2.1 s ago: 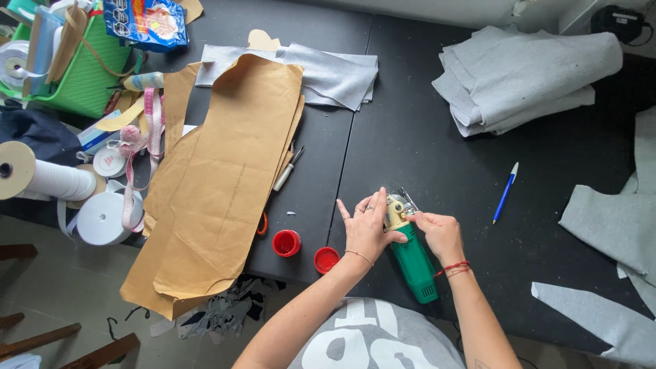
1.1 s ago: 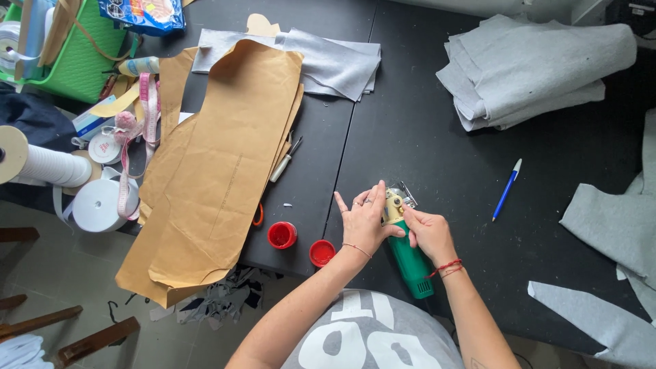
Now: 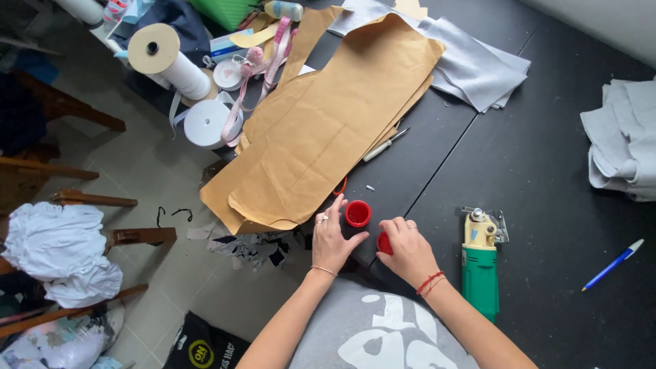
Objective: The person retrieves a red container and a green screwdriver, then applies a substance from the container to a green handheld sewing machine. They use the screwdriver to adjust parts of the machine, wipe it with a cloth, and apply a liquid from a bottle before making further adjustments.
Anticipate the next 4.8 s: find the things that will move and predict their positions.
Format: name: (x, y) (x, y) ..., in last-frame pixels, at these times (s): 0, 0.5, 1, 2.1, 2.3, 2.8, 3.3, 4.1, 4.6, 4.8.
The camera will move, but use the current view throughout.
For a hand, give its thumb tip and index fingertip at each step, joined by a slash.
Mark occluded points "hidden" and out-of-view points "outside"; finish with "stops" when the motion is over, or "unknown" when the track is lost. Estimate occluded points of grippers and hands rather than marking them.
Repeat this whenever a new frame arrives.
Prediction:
small red jar: (358, 213) (390, 231) (399, 251) (405, 238) (393, 255) (300, 254) (145, 123) (151, 88) stops
red jar lid: (385, 243) (415, 226) (422, 261) (428, 241) (414, 253) (321, 243) (132, 113) (141, 80) stops
oil bottle with black nozzle: (284, 10) (284, 10) (284, 10) (284, 10) (284, 10) (284, 10) (284, 10) (284, 10) (277, 7) (263, 6)
left hand: (366, 236)/(341, 194) (404, 255)/(397, 212) (407, 243)/(410, 242) (400, 233)/(404, 232) (385, 229)/(393, 264) (306, 271)/(289, 238) (150, 117)/(125, 113) (149, 128)/(131, 114) (213, 191)/(230, 185) (216, 156)/(212, 145)
right hand: (381, 258)/(383, 224) (408, 238)/(425, 236) (421, 282)/(424, 252) (413, 258)/(426, 233) (411, 276)/(407, 235) (320, 242)/(316, 244) (246, 195)/(246, 178) (258, 44)/(253, 34) (285, 18)/outside (265, 23)/outside

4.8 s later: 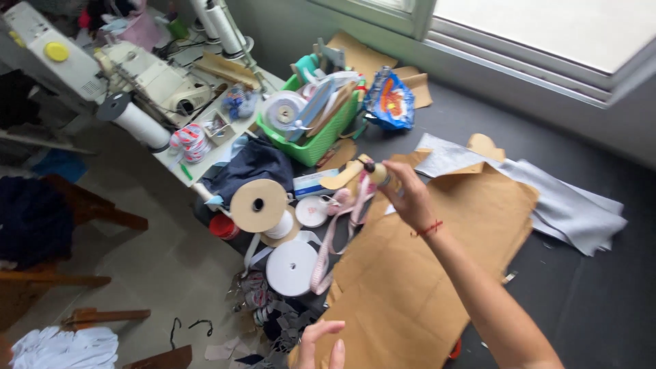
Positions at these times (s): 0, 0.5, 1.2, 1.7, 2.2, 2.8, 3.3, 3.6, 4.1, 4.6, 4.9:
oil bottle with black nozzle: (381, 175) outside outside outside outside outside outside outside outside outside outside
left hand: (340, 340)/(335, 327) outside outside outside outside outside outside outside outside outside outside
right hand: (382, 189)/(386, 169) outside outside outside outside outside outside outside outside outside outside

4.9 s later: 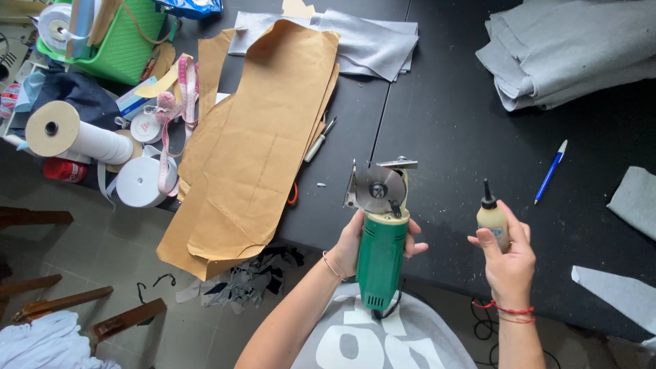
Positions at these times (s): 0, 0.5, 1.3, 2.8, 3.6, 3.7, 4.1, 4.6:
green rotary fabric cutter: (382, 239) (379, 236) (381, 233) (253, 249) (189, 219) (197, 217) (331, 225) (512, 277)
oil bottle with black nozzle: (492, 223) (490, 224) (478, 222) (235, 114) (180, 35) stops
left hand: (372, 202)/(416, 230) (363, 199)/(407, 226) (366, 196)/(409, 223) (224, 229)/(266, 223) (168, 204)/(206, 200) (174, 197)/(215, 197) (308, 193)/(343, 216) (480, 338)/(491, 264)
right hand: (482, 229)/(499, 205) (481, 234)/(501, 206) (473, 227)/(496, 206) (227, 126)/(233, 101) (162, 47)/(167, 13) (180, 70)/(189, 54) (333, 253)/(327, 236) (466, 295)/(464, 280)

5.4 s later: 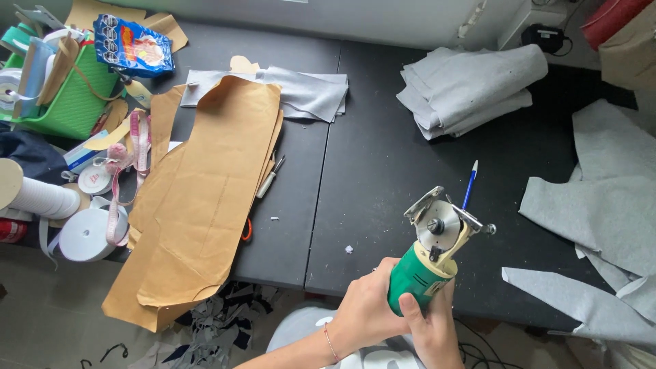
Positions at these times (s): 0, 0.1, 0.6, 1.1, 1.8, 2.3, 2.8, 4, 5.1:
green rotary fabric cutter: (426, 260) (419, 259) (402, 249) (404, 252) (407, 252) (406, 252) (407, 251) (400, 253) (398, 251)
left hand: (419, 314)/(406, 275) (414, 310)/(398, 277) (406, 307)/(388, 270) (404, 308)/(386, 273) (406, 307)/(388, 271) (406, 307)/(386, 272) (404, 307)/(385, 274) (399, 310)/(400, 264) (400, 306)/(388, 270)
right hand: (409, 295)/(428, 256) (406, 294)/(419, 255) (486, 260)/(459, 213) (470, 254)/(451, 214) (499, 251)/(461, 219) (494, 249)/(458, 219) (498, 249)/(459, 223) (487, 252)/(458, 218) (474, 241)/(449, 209)

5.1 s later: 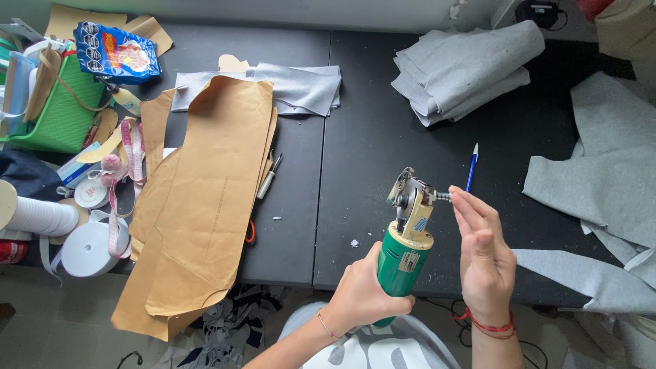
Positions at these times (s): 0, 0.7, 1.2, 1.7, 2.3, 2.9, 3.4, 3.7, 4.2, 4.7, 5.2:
green rotary fabric cutter: (406, 246) (417, 246) (424, 264) (427, 253) (439, 249) (444, 253) (452, 254) (485, 266) (482, 272) (422, 231) (420, 234)
small gray lint clump: (355, 243) (355, 243) (355, 243) (355, 243) (355, 243) (355, 243) (355, 243) (355, 243) (352, 243) (277, 221) hidden
left hand: (412, 302)/(397, 265) (414, 306)/(393, 273) (425, 311)/(399, 269) (429, 301)/(398, 271) (421, 305)/(403, 265) (421, 311)/(405, 270) (427, 321)/(424, 249) (385, 267)/(388, 264) (357, 249)/(348, 240) (281, 222)/(271, 222) (228, 341)/(202, 323)
right hand: (485, 232)/(455, 200) (477, 244)/(465, 212) (499, 263)/(486, 239) (483, 266)/(477, 241) (528, 250)/(502, 221) (541, 261)/(509, 229) (429, 279)/(419, 251) (466, 280)/(462, 252) (456, 282)/(481, 282) (411, 256)/(436, 237) (412, 257)/(435, 238)

